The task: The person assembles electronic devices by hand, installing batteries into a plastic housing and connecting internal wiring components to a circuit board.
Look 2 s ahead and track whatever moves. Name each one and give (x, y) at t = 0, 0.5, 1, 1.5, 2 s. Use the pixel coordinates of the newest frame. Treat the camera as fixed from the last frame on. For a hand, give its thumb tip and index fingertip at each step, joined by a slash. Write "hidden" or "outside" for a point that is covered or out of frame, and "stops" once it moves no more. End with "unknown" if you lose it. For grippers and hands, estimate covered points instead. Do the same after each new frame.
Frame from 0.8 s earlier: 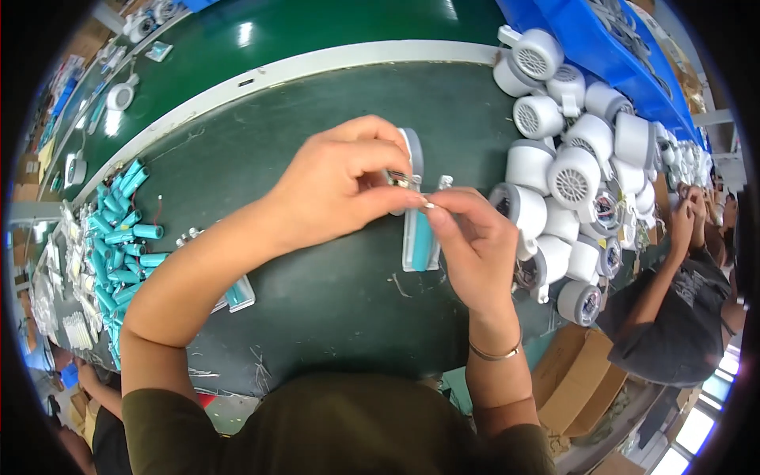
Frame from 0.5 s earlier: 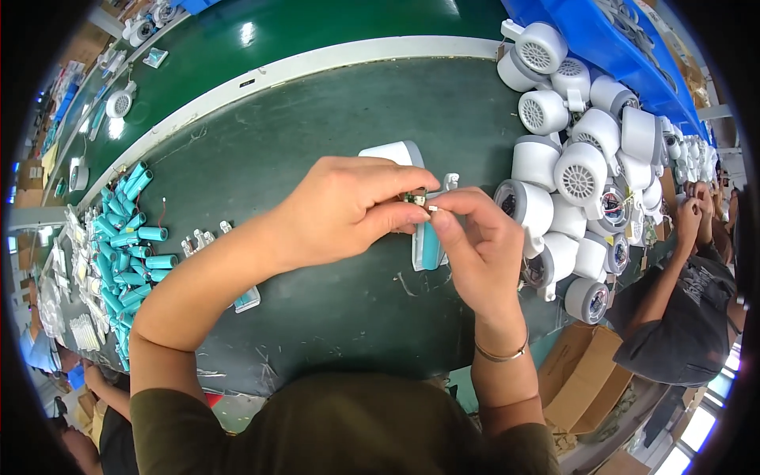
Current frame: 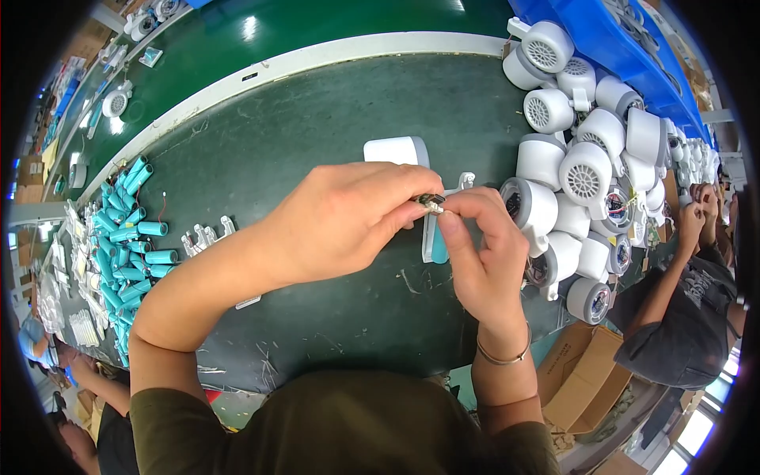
white fan head with grey rim: (395, 154) (395, 154) (395, 154) (400, 163) (379, 139)
small wired circuit board: (430, 203) (440, 201) (436, 202) (432, 204) (410, 223)
left hand: (409, 207)/(434, 189) (418, 204)/(442, 187) (408, 218)/(437, 196) (393, 183)/(430, 126) (375, 175)/(385, 109)
right hand: (439, 214)/(441, 211) (435, 216)/(437, 210) (429, 224)/(433, 220) (441, 210)/(442, 205) (436, 220)/(443, 191)

